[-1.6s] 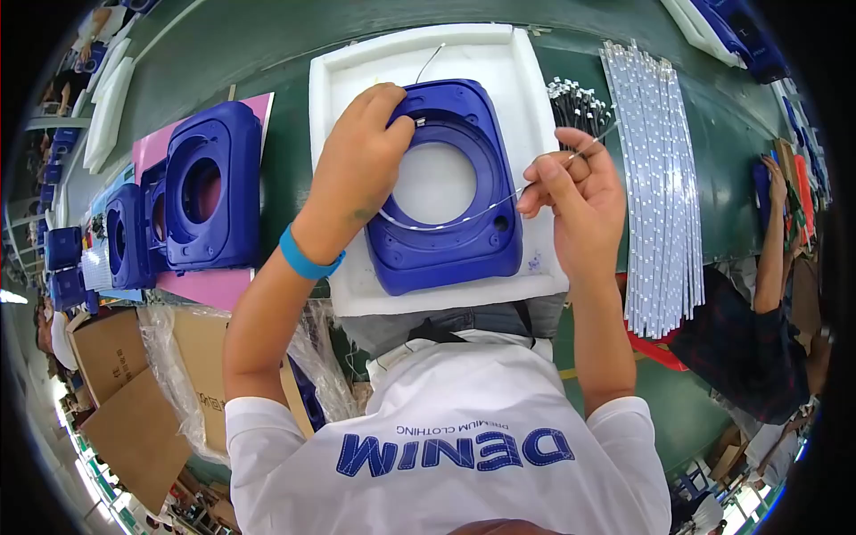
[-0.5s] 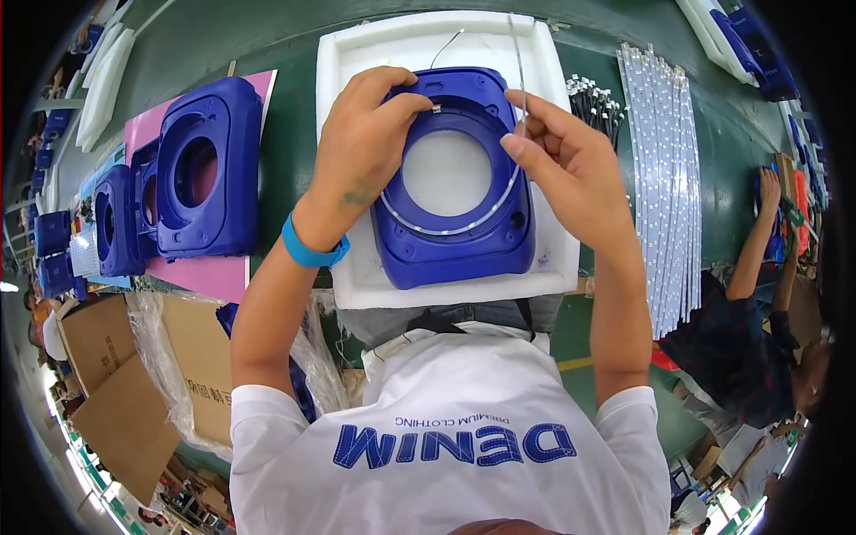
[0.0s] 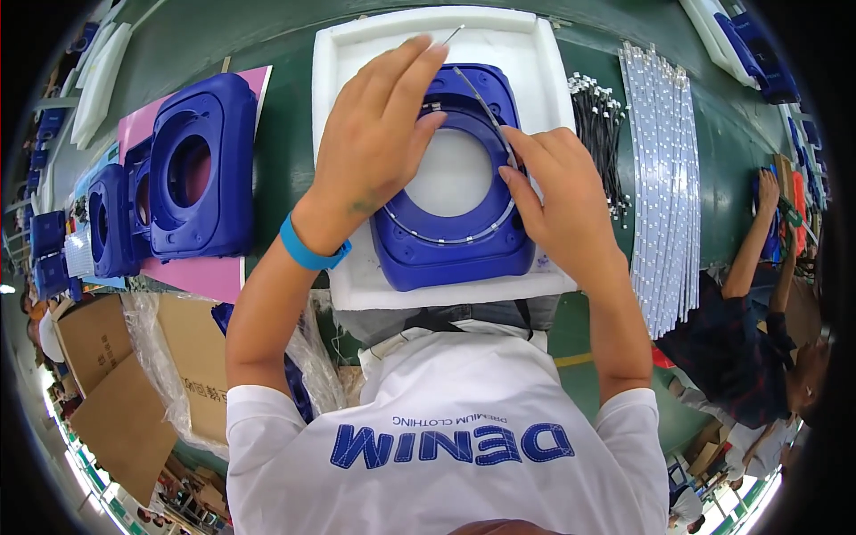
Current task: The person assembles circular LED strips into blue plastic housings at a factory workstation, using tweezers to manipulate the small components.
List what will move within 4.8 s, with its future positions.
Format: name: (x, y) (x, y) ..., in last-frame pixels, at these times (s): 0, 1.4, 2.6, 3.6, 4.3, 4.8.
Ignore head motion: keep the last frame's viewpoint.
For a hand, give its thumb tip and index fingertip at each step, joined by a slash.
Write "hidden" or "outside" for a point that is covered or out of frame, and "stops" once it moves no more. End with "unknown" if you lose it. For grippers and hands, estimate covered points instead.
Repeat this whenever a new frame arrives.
blue plastic housing: (449, 175) (444, 173) (445, 169) outside outside outside
blue plastic housing: (199, 167) (199, 167) (199, 167) (199, 167) (199, 172) (432, 137)
left hand: (431, 104)/(444, 75) (464, 123)/(490, 98) (429, 276)/(410, 221) outside (253, 169)/(209, 151) (352, 188)/(380, 162)
right hand: (508, 174)/(506, 135) (502, 178)/(512, 148) (461, 134)/(463, 99) (485, 201)/(488, 168) (491, 199)/(495, 168) (609, 153)/(571, 119)

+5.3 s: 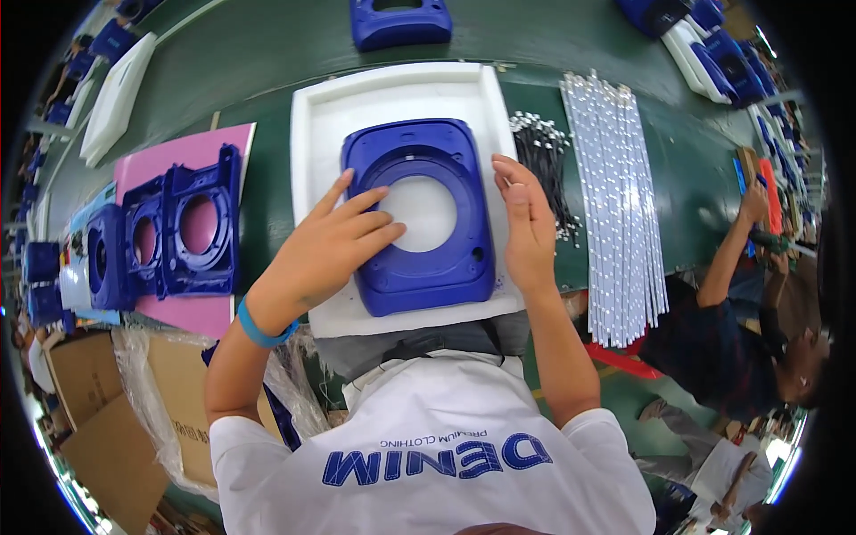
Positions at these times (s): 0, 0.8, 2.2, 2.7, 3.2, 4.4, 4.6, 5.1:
white LED strip: hidden hidden (633, 214) (636, 212) (309, 243) (291, 357) (287, 359) hidden
black wire with white connectors: hidden (566, 156) (635, 166) (615, 187) hidden (437, 239) (422, 243) (425, 258)
left hand: (361, 240)/(397, 230) (363, 233)/(387, 231) (366, 229)/(388, 229) (335, 203)/(356, 186) (139, 160)/(151, 115) (370, 266)/(381, 250) (338, 240)/(352, 206) (386, 236)/(403, 219)
right hand: (519, 188)/(500, 167) (558, 164)/(564, 171) (633, 177)/(637, 183) (629, 198)/(638, 202) (405, 288)/(424, 275) (496, 205)/(480, 184) (457, 232)/(442, 209) (415, 257)/(411, 190)

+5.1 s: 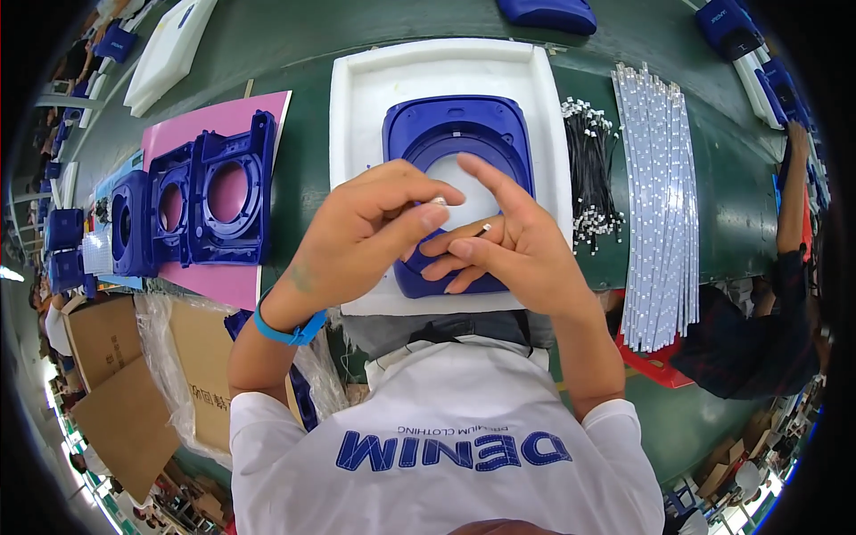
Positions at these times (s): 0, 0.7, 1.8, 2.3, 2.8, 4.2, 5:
white LED strip: hidden hidden (356, 340) (365, 324) (330, 275) hidden hidden
black wire with white connectors: (468, 241) (453, 224) (450, 222) (453, 227) (421, 205) (433, 169) (452, 86)
left hand: (431, 215)/(450, 197) (417, 220)/(439, 193) (429, 238)/(440, 209) (433, 242)/(446, 215) (358, 194)/(358, 166) (397, 196)/(398, 185) (428, 158)/(429, 140)
right hand: (459, 240)/(458, 168) (458, 232)/(452, 228) (449, 231)/(446, 228) (453, 232)/(449, 226) (484, 211)/(478, 205) (471, 122)/(467, 101) (431, 31)/(441, 46)

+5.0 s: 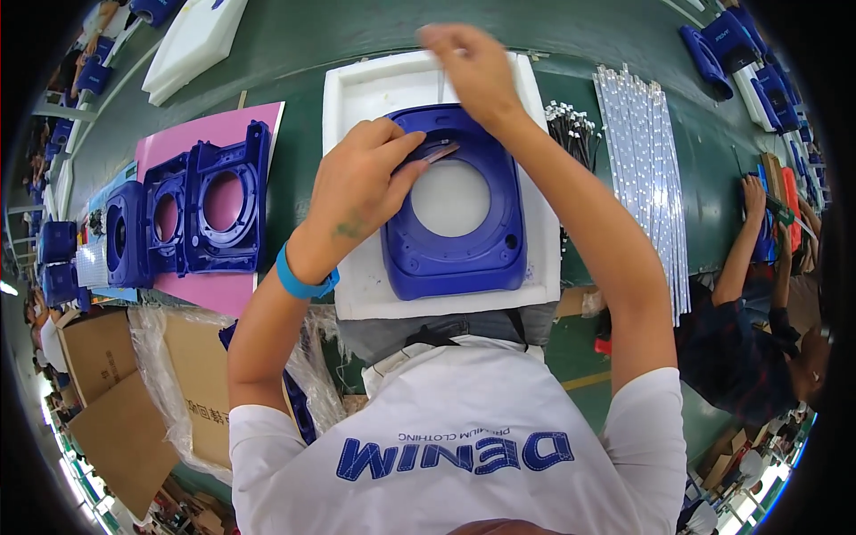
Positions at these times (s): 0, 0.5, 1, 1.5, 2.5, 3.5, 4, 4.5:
white LED strip: hidden (332, 273) (361, 280) (458, 259) (455, 255) stops
black wire with white connectors: (440, 94) (468, 87) stops
left hand: (419, 163)/(420, 146) (419, 157)/(429, 143) (428, 145)/(432, 138) (425, 149)/(436, 138) (419, 205)/(412, 194) (464, 157)/(465, 152) (464, 162)/(475, 143) (462, 163)/(468, 148)
right hand: (420, 41)/(429, 56) (418, 292)/(390, 276) (400, 388)/(383, 371) (582, 203)/(592, 176) (509, 157)/(499, 125) (500, 186)/(506, 170) (500, 192)/(507, 170) (498, 199)/(507, 171)

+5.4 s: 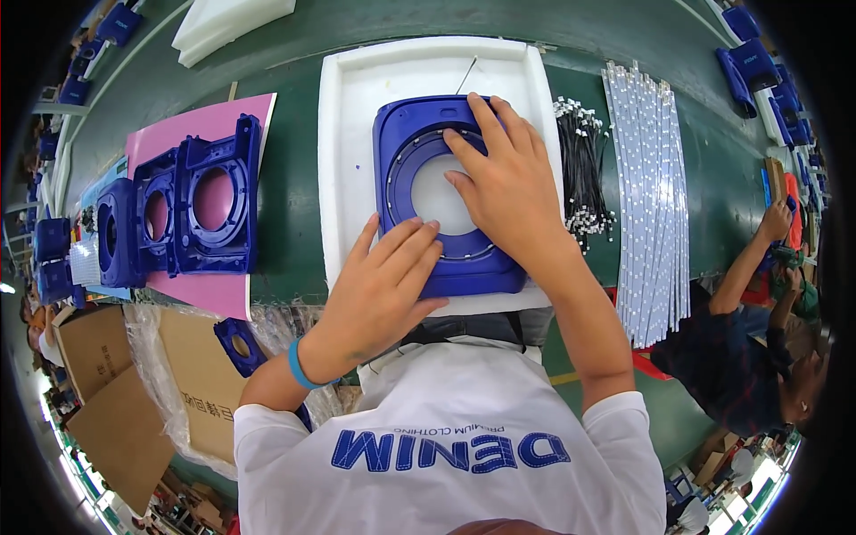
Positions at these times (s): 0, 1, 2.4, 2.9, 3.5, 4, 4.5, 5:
blue plastic housing: (447, 194) outside stops
white LED strip: hidden hidden hidden hidden hidden hidden (671, 223) (422, 213)
black wire with white connectors: hidden hidden hidden hidden (606, 164) (643, 175) (681, 168) (604, 176)
left hand: (439, 308)/(437, 253) (364, 47)/(346, 10) (387, 199)/(368, 139) (422, 199)/(429, 189) (414, 196)/(420, 188) (412, 195)/(421, 187) (415, 195)/(424, 188) (309, 133)/(326, 75)
right hand: (457, 174)/(457, 135) (480, 224)/(486, 192) (543, 196)/(542, 162) (585, 172)/(594, 173) (623, 150)/(624, 146) (647, 191)/(655, 191) (682, 185)/(687, 185) (485, 283)/(484, 257)

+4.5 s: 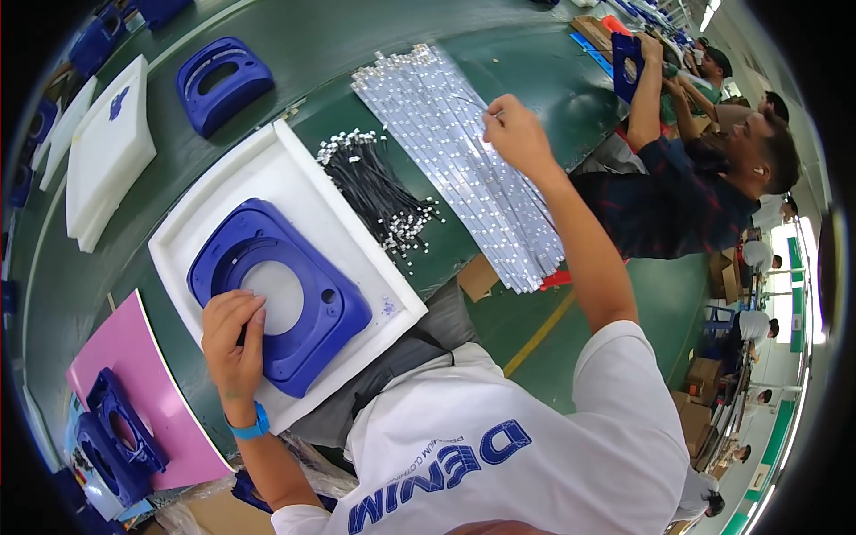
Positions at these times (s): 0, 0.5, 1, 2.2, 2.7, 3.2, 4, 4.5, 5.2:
white LED strip: (502, 158) (252, 334) (231, 447) (260, 448) hidden hidden hidden hidden hidden
black wire with white connectors: (476, 106) (389, 181) (256, 333) (337, 335) (295, 324) (300, 332) (295, 340) (278, 313) (277, 301)
left hand: (260, 312)/(260, 303) (151, 333)/(139, 280) unknown
right hand: (487, 119)/(493, 114) (342, 346)/(324, 330) (284, 342)/(283, 334) (311, 303)/(304, 307) (296, 330)/(292, 333) (301, 335)/(302, 337) (293, 344)/(297, 345) (251, 264)/(247, 264) (253, 254)/(249, 254)

